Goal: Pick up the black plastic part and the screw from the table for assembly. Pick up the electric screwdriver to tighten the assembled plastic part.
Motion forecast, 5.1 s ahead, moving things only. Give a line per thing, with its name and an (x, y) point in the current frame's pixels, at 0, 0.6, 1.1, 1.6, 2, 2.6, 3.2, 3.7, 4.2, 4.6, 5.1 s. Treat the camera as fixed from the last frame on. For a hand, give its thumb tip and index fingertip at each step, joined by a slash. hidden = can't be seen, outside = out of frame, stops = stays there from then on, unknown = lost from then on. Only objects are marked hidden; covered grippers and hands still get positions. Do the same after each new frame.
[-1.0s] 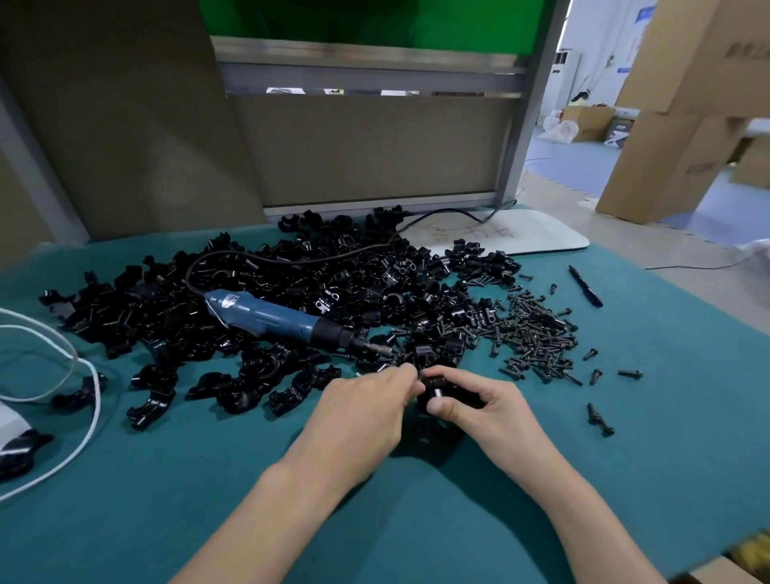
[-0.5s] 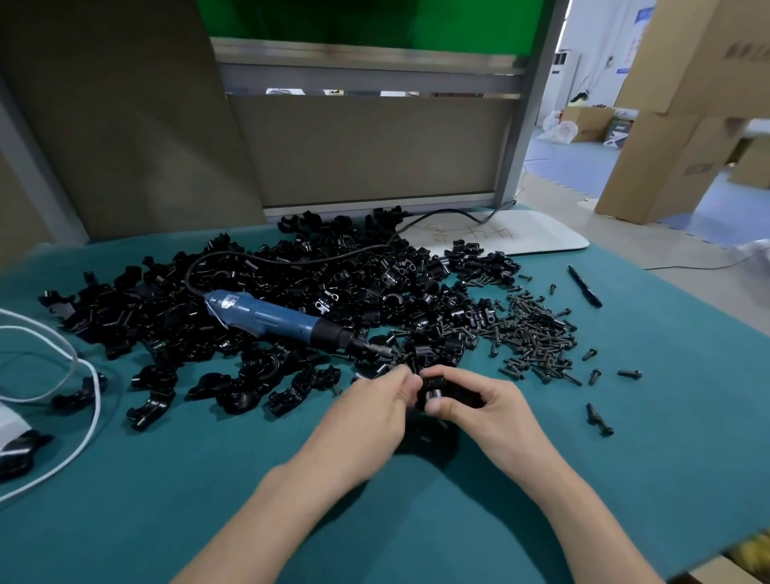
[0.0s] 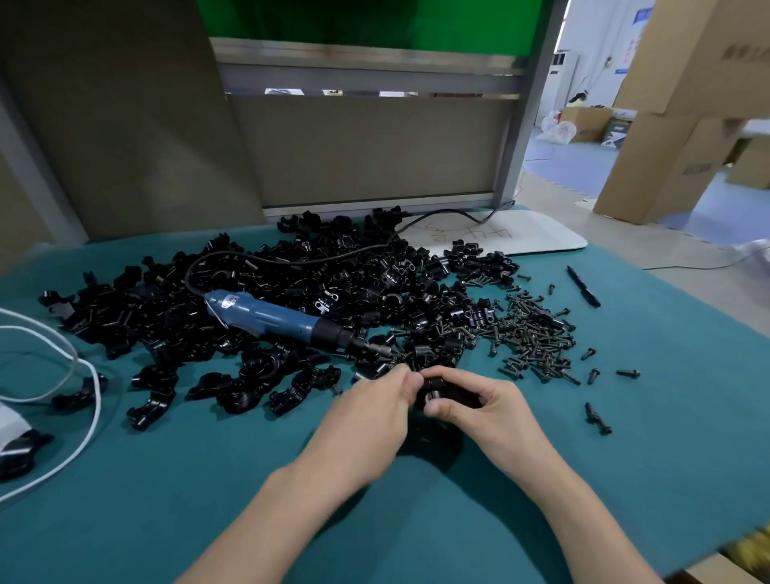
black plastic clamp assembly: (438, 394) (440, 389) (498, 361) (489, 365) (477, 363) (474, 362) (474, 359) (475, 360) (476, 359) (476, 356) (482, 353)
blue electric screwdriver: (284, 323) (284, 323) (285, 323) (287, 309) (334, 231) (339, 267) (340, 291) (344, 292) (346, 294) (346, 289) (329, 305)
left hand: (415, 374)/(402, 404) (413, 384)/(410, 396) (289, 311)/(251, 325) (299, 291)/(252, 309) (332, 196)/(327, 199) (348, 235)/(345, 250) (351, 263)/(350, 278) (356, 269)/(355, 281) (357, 272)/(355, 282) (359, 270)/(356, 279) (333, 277)/(324, 286)
right hand: (423, 407)/(418, 375) (427, 401)/(422, 369) (508, 335)/(477, 338) (492, 344)/(474, 338) (474, 349)/(465, 338) (469, 351)/(457, 340) (463, 349)/(458, 329) (460, 349)/(457, 329) (460, 348)/(455, 332) (462, 349)/(457, 333) (455, 361)/(457, 335)

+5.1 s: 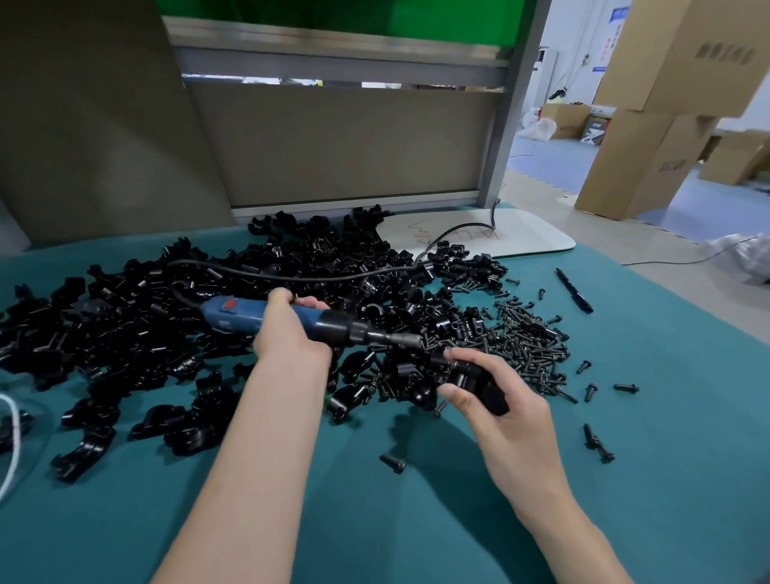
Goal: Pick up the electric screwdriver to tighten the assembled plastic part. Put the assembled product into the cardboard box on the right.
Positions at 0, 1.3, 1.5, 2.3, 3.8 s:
black plastic clamp assembly: (473, 380) (462, 385) (462, 386) (465, 385) (500, 376)
blue electric screwdriver: (298, 323) (322, 308) (323, 308) (327, 309) (326, 324)
left hand: (304, 289)/(295, 299) (341, 279)/(335, 290) (344, 280)/(337, 291) (346, 282)/(342, 294) (487, 371)/(483, 341)
right hand: (442, 390)/(445, 359) (464, 364)/(448, 358) (463, 366)/(448, 358) (469, 365)/(453, 358) (501, 368)/(481, 348)

